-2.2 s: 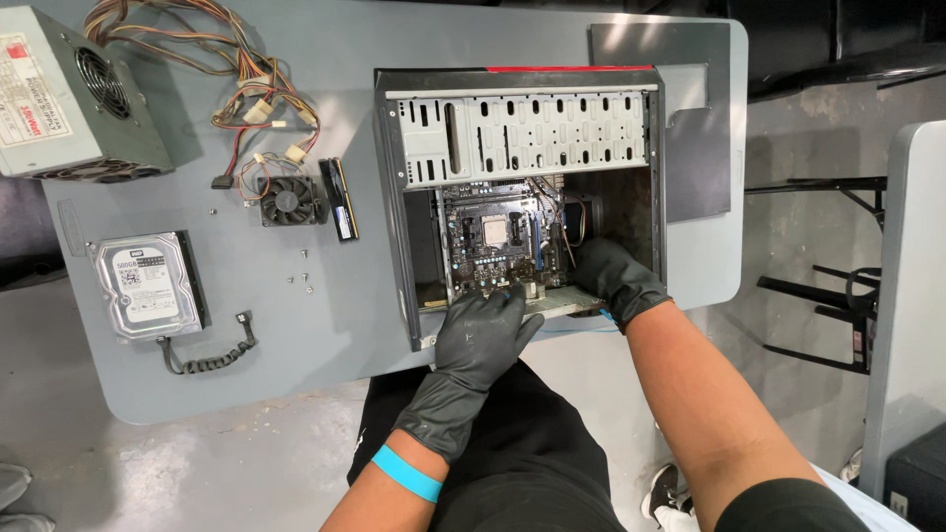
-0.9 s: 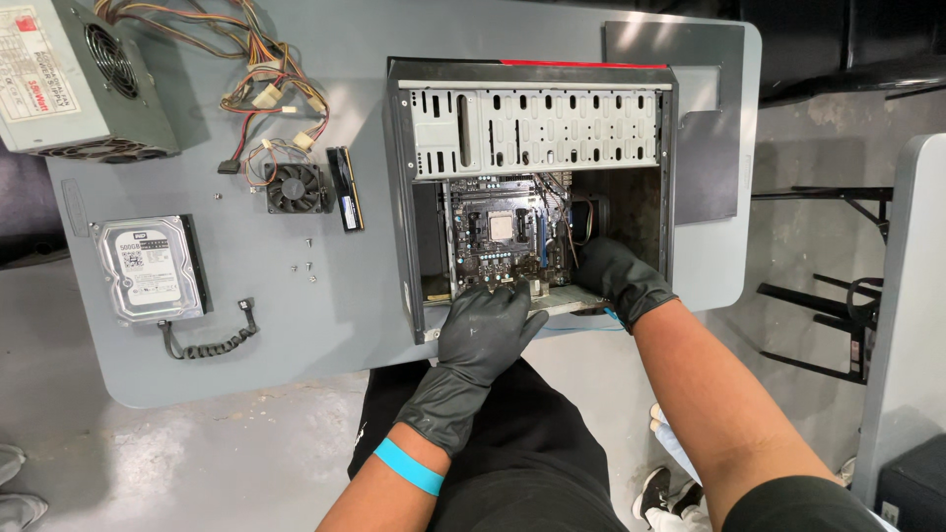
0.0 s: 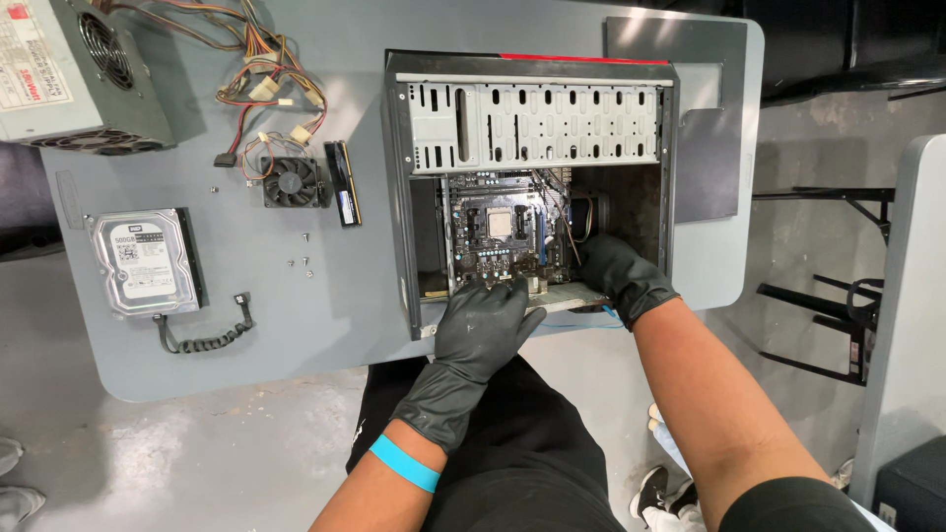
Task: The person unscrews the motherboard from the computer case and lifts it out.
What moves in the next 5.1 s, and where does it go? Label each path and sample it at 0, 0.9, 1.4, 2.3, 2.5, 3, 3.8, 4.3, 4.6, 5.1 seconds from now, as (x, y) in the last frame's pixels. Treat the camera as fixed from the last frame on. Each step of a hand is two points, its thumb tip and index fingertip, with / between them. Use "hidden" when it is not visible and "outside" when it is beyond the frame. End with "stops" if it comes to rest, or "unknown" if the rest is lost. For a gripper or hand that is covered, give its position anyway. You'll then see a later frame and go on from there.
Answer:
left hand: (542, 315)/(523, 290) (541, 313)/(522, 289) (542, 315)/(524, 289) (545, 311)/(524, 288) (545, 313)/(522, 288) (535, 327)/(525, 302) (499, 325)/(496, 319) (501, 327)/(493, 322) (495, 329)/(489, 318) (493, 297)/(495, 262)
right hand: (573, 274)/(582, 278) (560, 274)/(576, 274) (559, 267)/(578, 271) (545, 278)/(566, 267) (569, 282)/(585, 269) (646, 253)/(649, 241) (654, 250)/(658, 260) (651, 259)/(657, 265) (646, 260)/(655, 265) (660, 283)/(667, 285)

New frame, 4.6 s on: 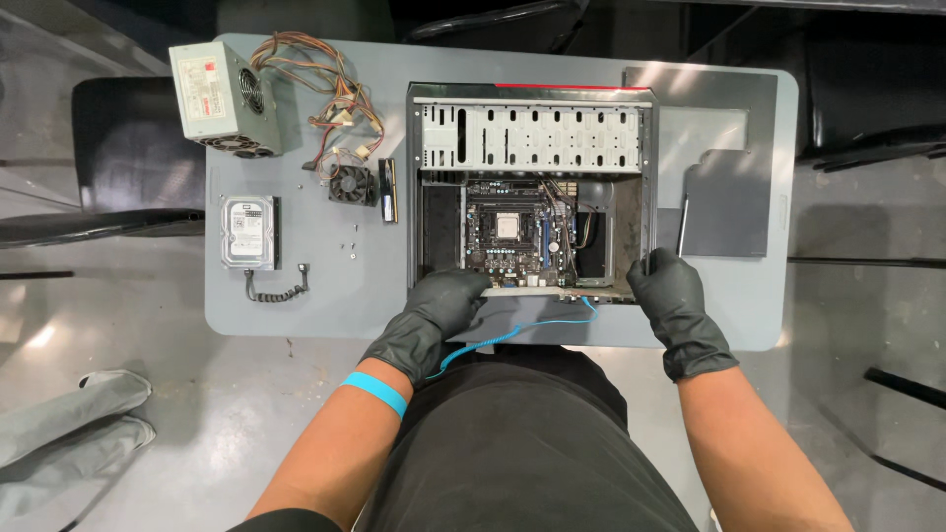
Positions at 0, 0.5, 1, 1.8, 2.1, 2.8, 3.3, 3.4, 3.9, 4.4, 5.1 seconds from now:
black RAM stick: (389, 191) (389, 191) (389, 191) (389, 191) (389, 191) (396, 206) (400, 202) (402, 205) (368, 178) (499, 250) (516, 250)
left hand: (485, 312)/(480, 301) (456, 256)/(460, 230) (478, 252)/(470, 222) (496, 265)/(480, 247) (395, 222)/(395, 225) (399, 201)/(406, 199) (405, 209)/(404, 216) (406, 210)/(401, 215) (372, 177)/(366, 184) (512, 263)/(490, 252) (510, 243)/(504, 221)
right hand: (638, 271)/(651, 279) (618, 273)/(624, 274) (544, 241)/(546, 208) (544, 244)/(556, 224) (596, 249)/(592, 228) (620, 309)/(622, 290) (614, 323)/(617, 305) (614, 321)/(617, 303) (597, 290)/(598, 275) (523, 282)/(532, 225) (533, 268)/(526, 260)

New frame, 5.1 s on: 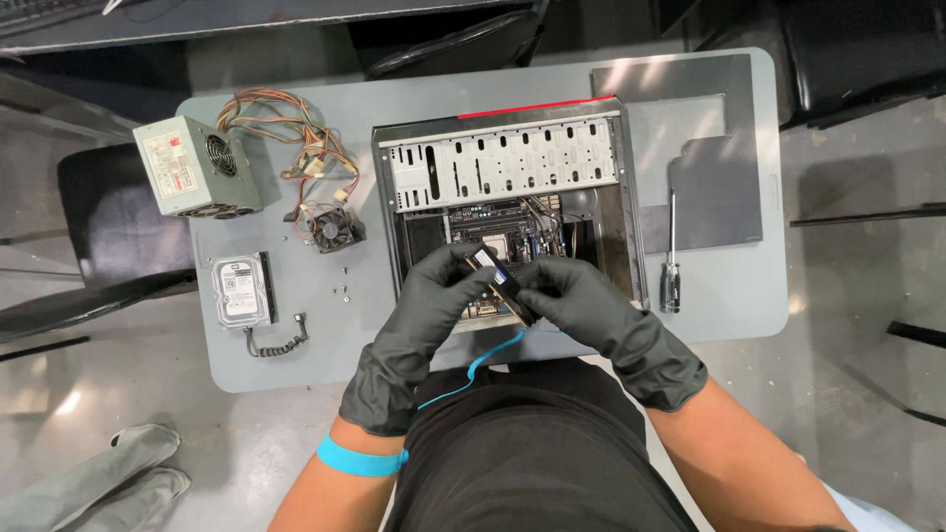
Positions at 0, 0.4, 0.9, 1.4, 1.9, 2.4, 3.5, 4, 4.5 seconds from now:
black RAM stick: (501, 284) (491, 268) (499, 279) (498, 295) (493, 297) (495, 264) hidden hidden hidden
left hand: (492, 282)/(484, 259) (500, 289)/(502, 291) (437, 272)/(447, 256) (472, 273)/(470, 269) (453, 275)/(469, 274) (491, 276)/(496, 261) (489, 317)/(479, 302) stops
right hand: (519, 303)/(511, 296) (518, 246)/(500, 258) (498, 287)/(497, 293) (517, 297)/(518, 295) (530, 305)/(529, 306) (516, 279)/(514, 271) (499, 236)/(500, 229) stops

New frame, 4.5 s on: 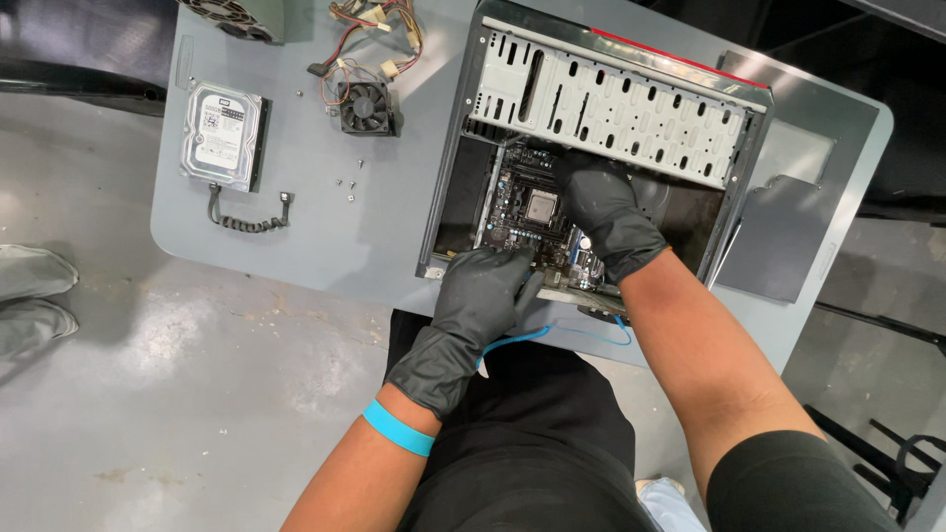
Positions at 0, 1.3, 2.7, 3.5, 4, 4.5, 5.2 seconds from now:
left hand: (541, 284)/(533, 258) (517, 197)/(522, 179) (521, 186)/(529, 174) (521, 186)/(529, 173) (520, 189)/(524, 180) (519, 188)/(528, 177) (519, 184)/(527, 171)
right hand: (555, 193)/(567, 182) (597, 202)/(602, 201) (598, 200)/(595, 192) (601, 203)/(593, 191) (594, 203)/(592, 191) stops

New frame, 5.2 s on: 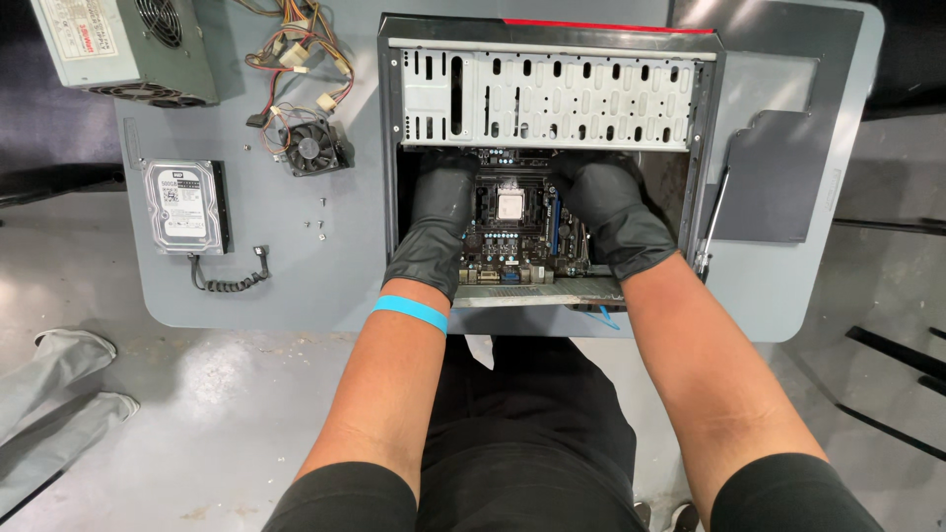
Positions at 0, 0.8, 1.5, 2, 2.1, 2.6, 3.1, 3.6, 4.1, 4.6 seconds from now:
left hand: (474, 186)/(480, 170) (481, 192)/(475, 187) (465, 181)/(477, 169) (453, 183)/(468, 171) (454, 180)/(469, 171) (468, 187)/(474, 177) stops
right hand: (553, 184)/(551, 174) (557, 180)/(552, 170) (558, 181)/(555, 172) (558, 190)/(556, 183) (558, 187)/(553, 179) (558, 187)/(551, 183) (556, 184)/(556, 187) (561, 189)/(553, 189) (573, 185)/(570, 175) (569, 182)/(562, 169)

